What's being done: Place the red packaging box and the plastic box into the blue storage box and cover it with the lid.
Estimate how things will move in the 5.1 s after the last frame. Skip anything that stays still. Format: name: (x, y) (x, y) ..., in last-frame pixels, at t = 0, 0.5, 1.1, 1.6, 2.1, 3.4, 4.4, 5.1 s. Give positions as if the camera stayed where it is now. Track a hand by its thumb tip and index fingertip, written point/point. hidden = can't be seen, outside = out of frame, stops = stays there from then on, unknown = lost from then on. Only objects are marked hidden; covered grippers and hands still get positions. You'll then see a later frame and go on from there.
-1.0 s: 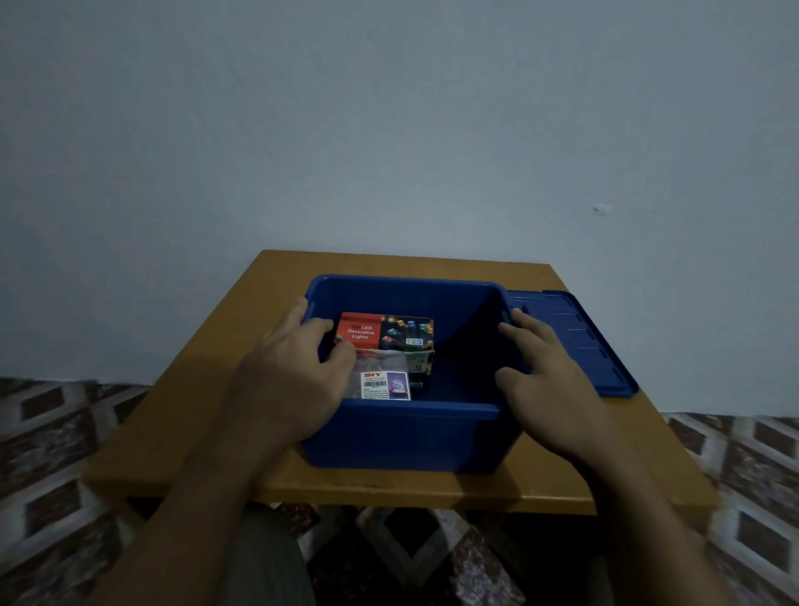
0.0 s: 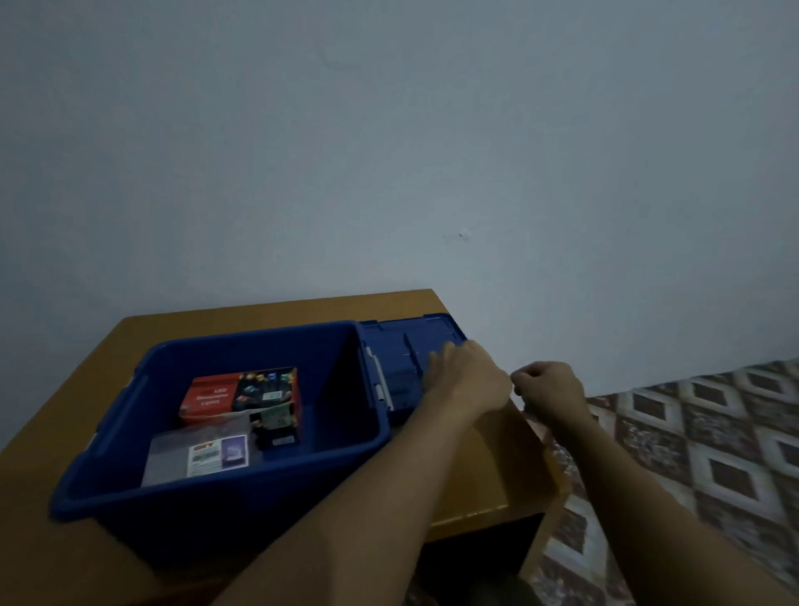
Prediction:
blue plastic lid: (412, 354) (431, 365) (457, 326) (292, 247) (205, 354) (228, 409) (245, 403) (256, 398)
left hand: (492, 375)/(475, 368) (462, 412)/(421, 381) (507, 351)/(467, 344) (141, 170)/(239, 219) (71, 356)/(90, 374) (149, 403)/(150, 365) (152, 353)/(170, 342) (105, 376)/(106, 405)
right hand: (520, 380)/(511, 390) (498, 391)/(509, 402) (527, 316)/(515, 316) (411, 242)/(380, 228) (340, 368)/(311, 350) (288, 402)/(293, 387) (339, 352)/(334, 342) (374, 357)/(385, 380)

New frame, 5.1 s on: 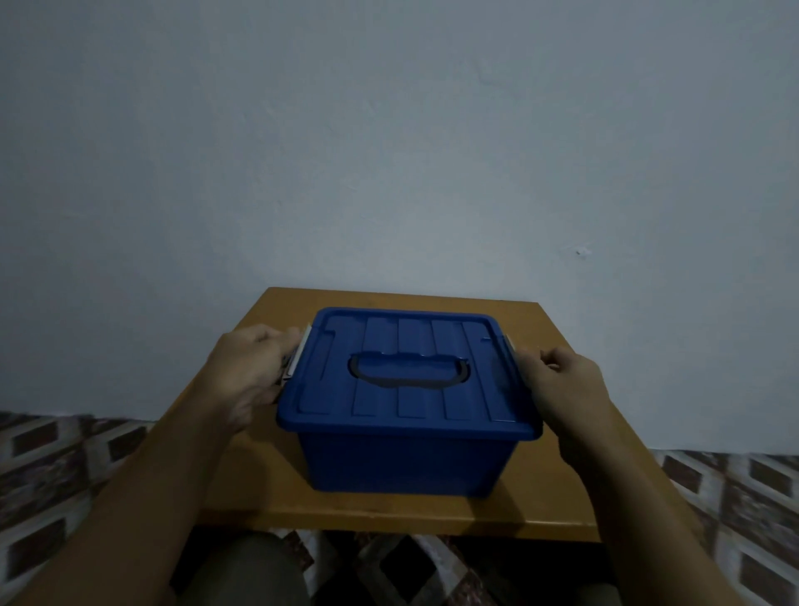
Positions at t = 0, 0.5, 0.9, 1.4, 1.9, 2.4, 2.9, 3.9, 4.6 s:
blue plastic lid: (409, 369) (409, 369) (409, 369) (409, 368) (408, 368) (410, 319) (410, 284) (410, 274) (410, 272)
blue storage box: (404, 441) (404, 441) (404, 441) (403, 445) (407, 439) (408, 371) (409, 326) (410, 316) (410, 308)
left hand: (304, 328)/(301, 352) (326, 352)/(330, 357) (329, 366)/(322, 371) (386, 357)/(371, 327) (390, 368)/(383, 348) (392, 318)/(387, 316) (392, 285)/(386, 293) (392, 276)/(386, 287) (396, 272)/(395, 286)
right hand: (517, 353)/(526, 376) (504, 363)/(496, 372) (493, 369)/(496, 385) (447, 369)/(449, 343) (436, 377)/(433, 366) (435, 326)/(436, 342) (435, 290)/(438, 309) (432, 277)/(437, 291) (431, 289)/(439, 289)

